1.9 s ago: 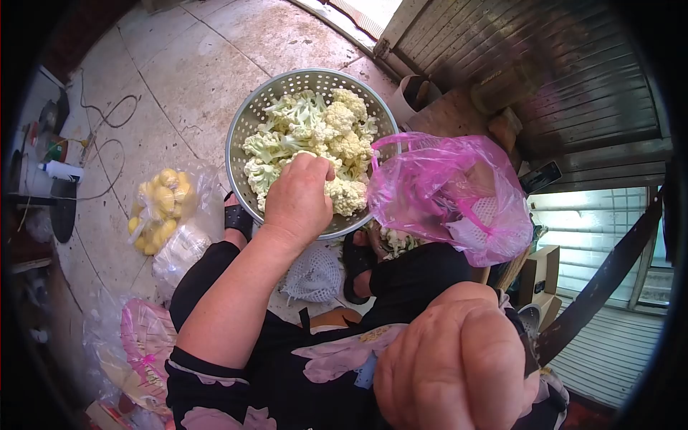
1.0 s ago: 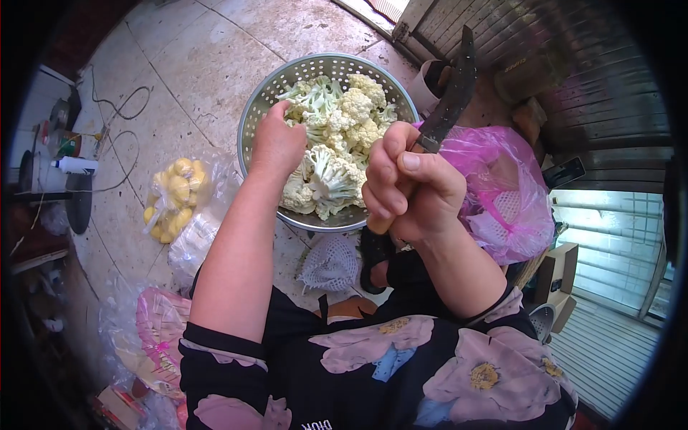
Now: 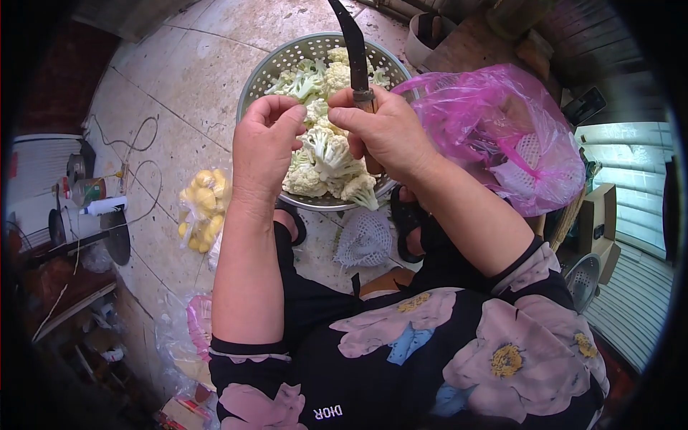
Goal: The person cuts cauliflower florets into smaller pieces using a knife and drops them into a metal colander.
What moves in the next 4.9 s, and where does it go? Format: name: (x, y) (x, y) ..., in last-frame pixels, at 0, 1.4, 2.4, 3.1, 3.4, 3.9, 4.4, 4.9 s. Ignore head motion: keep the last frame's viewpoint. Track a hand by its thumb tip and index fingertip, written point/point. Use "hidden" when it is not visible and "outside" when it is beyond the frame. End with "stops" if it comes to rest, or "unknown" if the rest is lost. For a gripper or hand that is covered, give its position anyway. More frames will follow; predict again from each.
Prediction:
curved knife: (359, 77) (298, 118) (308, 147) (304, 153) (307, 156) (314, 145) (318, 146) (317, 91)
long-stemmed cauliflower floret: hidden (238, 101) (215, 132) (211, 142) (218, 145) (234, 145) (234, 151) (267, 154)
left hand: (293, 100)/(292, 103) (232, 120)/(229, 98) (179, 152)/(204, 102) (190, 176)/(189, 105) (203, 179)/(203, 98) (228, 180)/(210, 137) (228, 177)/(213, 133) (255, 171)/(252, 125)
right hand: (331, 111)/(334, 106) (329, 159)/(328, 143) (350, 151)/(339, 132) (345, 163)/(343, 149) (348, 160)/(348, 141) (362, 141)/(357, 126) (362, 143)/(358, 132) (304, 155)/(308, 127)

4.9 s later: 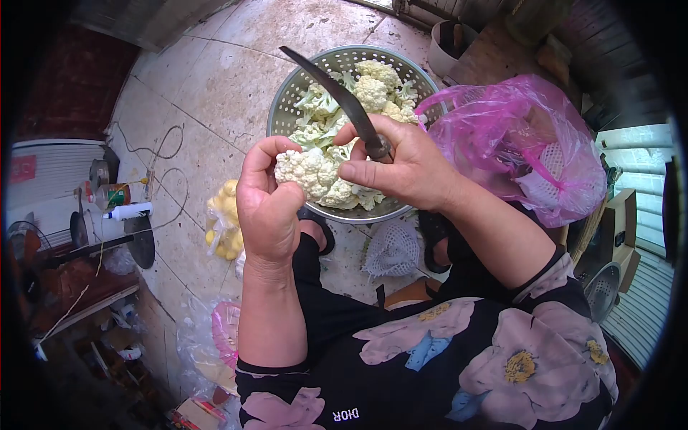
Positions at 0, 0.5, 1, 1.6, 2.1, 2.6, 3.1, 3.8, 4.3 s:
curved knife: (353, 110) (398, 81) (326, 164) (331, 161) (337, 160) (346, 157) (342, 142) (330, 167) (331, 163)
long-stemmed cauliflower floret: (305, 172) (286, 168) (246, 146) (255, 142) (274, 144) (283, 144) (263, 152) (255, 140) (258, 143)
left hand: (293, 188)/(290, 143) (267, 181)/(268, 143) (216, 151)/(240, 132) (220, 143)/(247, 129) (246, 141)/(270, 131) (261, 149)/(265, 141) (230, 140)/(251, 136) (219, 137)/(247, 128) (225, 137)/(246, 136)
right hand: (342, 174)/(344, 144) (368, 120)/(365, 118) (357, 190)/(354, 173) (367, 180)/(365, 165) (366, 187)/(367, 177) (371, 180)/(372, 167) (369, 175)/(368, 163) (365, 188)/(368, 177) (369, 189)/(368, 178)

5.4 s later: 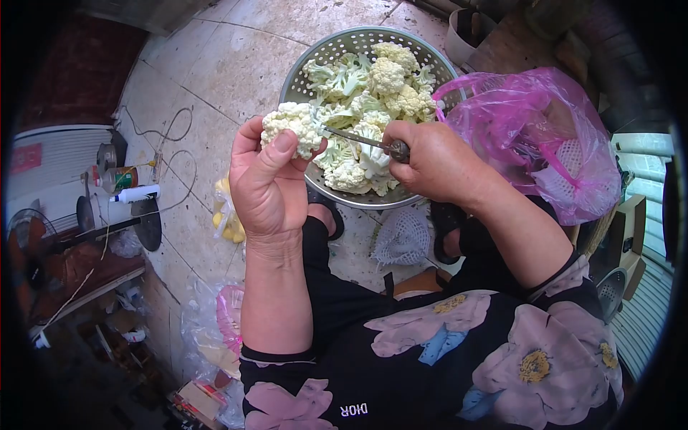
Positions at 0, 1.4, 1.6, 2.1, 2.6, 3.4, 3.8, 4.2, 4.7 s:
curved knife: (363, 140) (356, 147) (358, 145) (375, 146) (353, 139) (355, 133) (360, 130) (364, 140) (380, 96)
long-stemmed cauliflower floret: (296, 128) (303, 121) (302, 123) (253, 137) (278, 114) (326, 112) (346, 111) (295, 117) hidden
left hand: (281, 136)/(267, 116) (267, 105)/(296, 107) (276, 108)/(297, 112) (206, 124)/(233, 128) (259, 113)/(274, 104) (312, 121)/(307, 114) (330, 122)/(325, 118) (281, 114)/(275, 111) (336, 118)/(317, 102)
right hand: (397, 162)/(396, 149) (388, 173)/(387, 160) (391, 172)/(390, 159) (402, 169)/(402, 159) (387, 173)/(386, 163) (382, 172)/(385, 164) (395, 164)/(394, 153) (398, 173)/(398, 161) (400, 141)/(400, 130)

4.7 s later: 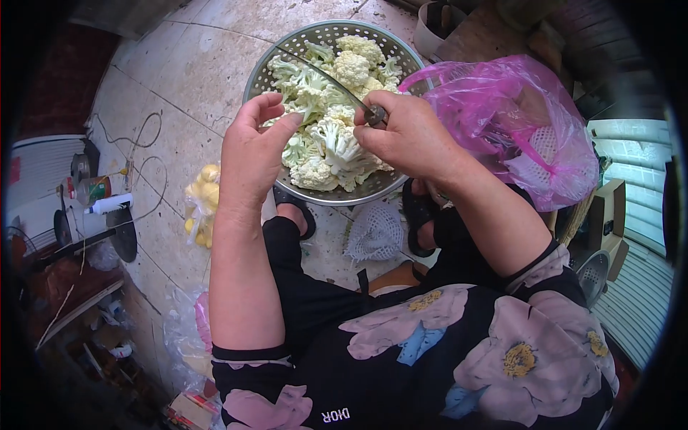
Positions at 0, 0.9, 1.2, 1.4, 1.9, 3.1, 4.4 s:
curved knife: (342, 88) (312, 121) (319, 123) (324, 115) (361, 54) (318, 108) (315, 124)
small cauliflower floret: hidden (298, 120) (298, 115) (305, 103) (332, 123) (276, 92) (247, 89)
left hand: (296, 114)/(278, 98) (332, 130)/(317, 121) (321, 118)/(304, 105) (328, 111)/(314, 92) (363, 136)/(333, 92) (248, 101)/(265, 88) (216, 96)/(226, 91)
right hand: (363, 133)/(363, 123) (365, 153)/(347, 129) (365, 153)/(368, 141) (368, 150)/(373, 137) (365, 110)/(367, 99) (353, 150)/(357, 130) (348, 159)/(351, 136)

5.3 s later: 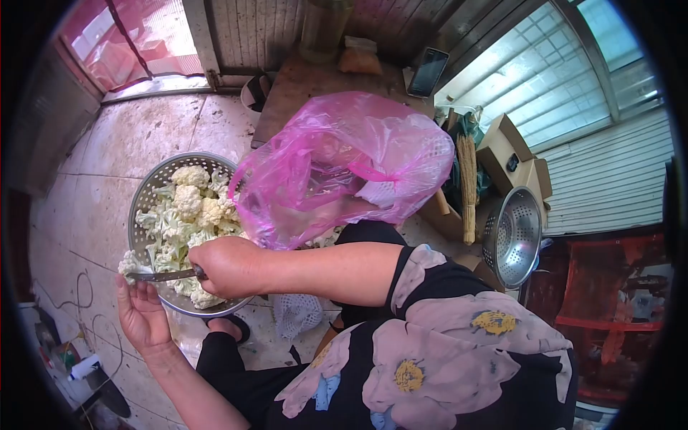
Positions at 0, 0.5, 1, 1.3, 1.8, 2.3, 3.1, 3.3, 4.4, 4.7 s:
curved knife: (170, 276) (175, 268) (176, 269) (175, 269) (179, 261) (176, 223) (173, 210) (170, 241) (171, 264) (176, 262)
small cauliflower floret: (133, 267) (145, 259) (136, 260) (134, 263) (133, 266) (162, 272) (147, 265) (134, 262) (136, 262) (143, 264)
left hand: (120, 280)/(123, 268) (131, 272)/(137, 263) (130, 273)/(126, 270) (128, 276)/(123, 273) (120, 280)/(116, 269) (146, 276)/(144, 255) (139, 281)/(138, 256) (129, 276)/(130, 263) (133, 272)/(129, 264) (139, 272)/(136, 265)
right hand: (211, 279)/(209, 266) (213, 277)/(211, 265) (216, 279)/(213, 265) (217, 280)/(215, 268) (220, 276)/(220, 262) (191, 267)/(191, 250) (183, 251)/(180, 227) (194, 273)/(189, 257) (201, 277)/(197, 263) (204, 268)/(198, 255)

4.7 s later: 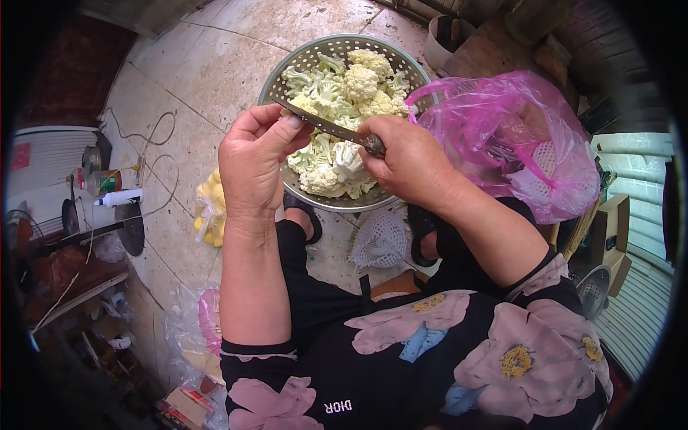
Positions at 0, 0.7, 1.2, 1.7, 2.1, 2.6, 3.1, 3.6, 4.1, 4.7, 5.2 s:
curved knife: (335, 130) (354, 95) (369, 81) (371, 80) (369, 86) (335, 128) (328, 131) (331, 133) (339, 138) (339, 132) (340, 139)
small cauliflower floret: (300, 110) (323, 122) hidden hidden hidden hidden hidden hidden hidden hidden hidden
pale cauliflower floret: hidden hidden hidden hidden (337, 131) (305, 103) (265, 97) (269, 101) (295, 112) (320, 125) (259, 116)
left hand: (291, 115)/(287, 108) (320, 126)/(311, 116) (345, 154)/(332, 132) (352, 172)/(347, 141) (337, 146)/(327, 119) (315, 116)/(293, 87) (242, 108)/(258, 99) (237, 103)/(258, 100) (269, 113)/(286, 106) (312, 129)/(289, 115) (248, 125)/(221, 119)
right hand: (366, 153)/(367, 136) (366, 149)/(366, 139) (370, 134)/(372, 123) (370, 130)/(374, 119) (372, 135)/(372, 124) (360, 167)/(357, 154) (362, 169)/(359, 155) (361, 169)/(359, 157) (372, 168)/(367, 157) (371, 157)/(371, 144) (380, 169)/(376, 159)

